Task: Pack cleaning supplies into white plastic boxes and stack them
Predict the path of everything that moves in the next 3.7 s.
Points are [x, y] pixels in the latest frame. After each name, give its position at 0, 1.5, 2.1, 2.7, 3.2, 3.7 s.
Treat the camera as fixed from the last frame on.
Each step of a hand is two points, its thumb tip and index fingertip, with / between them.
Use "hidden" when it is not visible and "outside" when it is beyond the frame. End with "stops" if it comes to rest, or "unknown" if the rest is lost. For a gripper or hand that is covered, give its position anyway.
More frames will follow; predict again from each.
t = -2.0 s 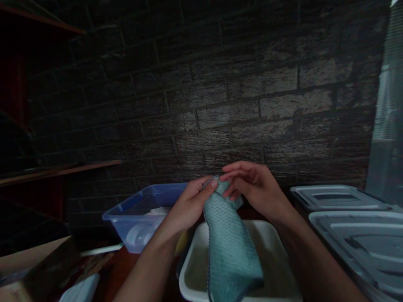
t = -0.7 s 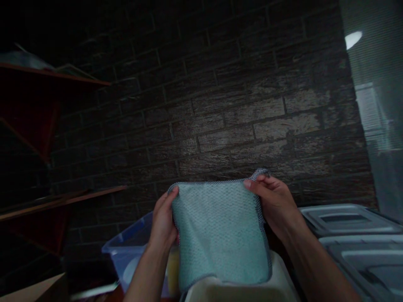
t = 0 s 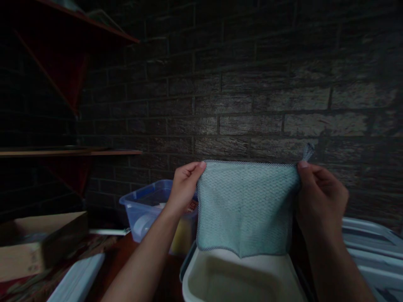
right hand: [301, 163]/[297, 168] [306, 166]/[305, 169] [294, 164]/[290, 174] [300, 162]/[295, 170] [294, 168]/[295, 171] unknown

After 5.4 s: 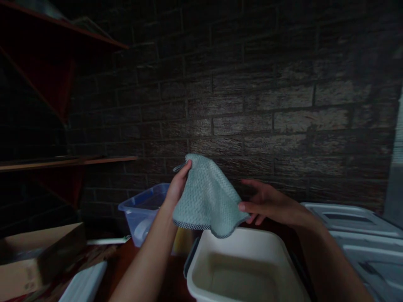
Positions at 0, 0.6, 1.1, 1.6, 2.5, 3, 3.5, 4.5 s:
teal cleaning cloth: [208, 197] [209, 192] [229, 204] [244, 196] [261, 192] [238, 245] [238, 233] [246, 231]
right hand: [240, 205]/[243, 182] [234, 214]/[241, 185] [261, 186]/[260, 180] [286, 172]/[287, 173] [295, 158]/[301, 170] [254, 224]/[242, 215] [258, 198]/[260, 174] [245, 190]/[246, 192]

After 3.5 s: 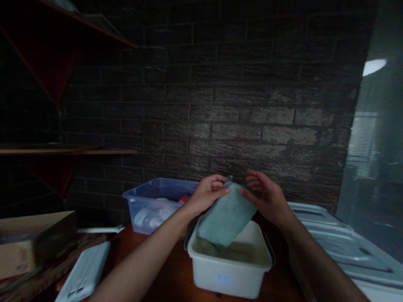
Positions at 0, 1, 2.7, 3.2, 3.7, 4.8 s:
teal cleaning cloth: [227, 215] [232, 215] [239, 204] [246, 195] [250, 195] [249, 191]
left hand: [232, 190]/[230, 183] [231, 185]/[232, 189] [232, 194]/[229, 194] [225, 191]/[225, 188] [225, 196]/[221, 192] [218, 192]/[215, 189]
right hand: [242, 191]/[246, 174] [234, 186]/[234, 187] [254, 172]/[253, 172] [274, 167]/[277, 166] [282, 167]/[286, 164] [284, 168]/[287, 166]

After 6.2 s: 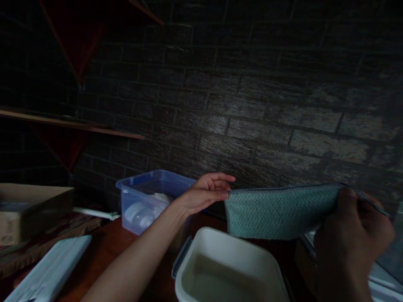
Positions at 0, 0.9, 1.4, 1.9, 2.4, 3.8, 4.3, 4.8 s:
teal cleaning cloth: [280, 213] [240, 242] [256, 243] [242, 256] [238, 241] [245, 225] [245, 246] [234, 274]
left hand: [228, 198]/[233, 180] [244, 201]/[239, 201] [253, 220]/[253, 193] [244, 208]/[247, 201] [239, 198]/[230, 203] [221, 175]/[211, 182] [222, 212]/[219, 205] [222, 231]/[226, 225]
right hand: [344, 190]/[339, 189] [256, 207]/[257, 210] [248, 210]/[244, 207] [236, 220]/[236, 223] [240, 213]/[244, 225] [294, 228]/[275, 224] [279, 238]/[279, 238] [258, 254]/[259, 256]

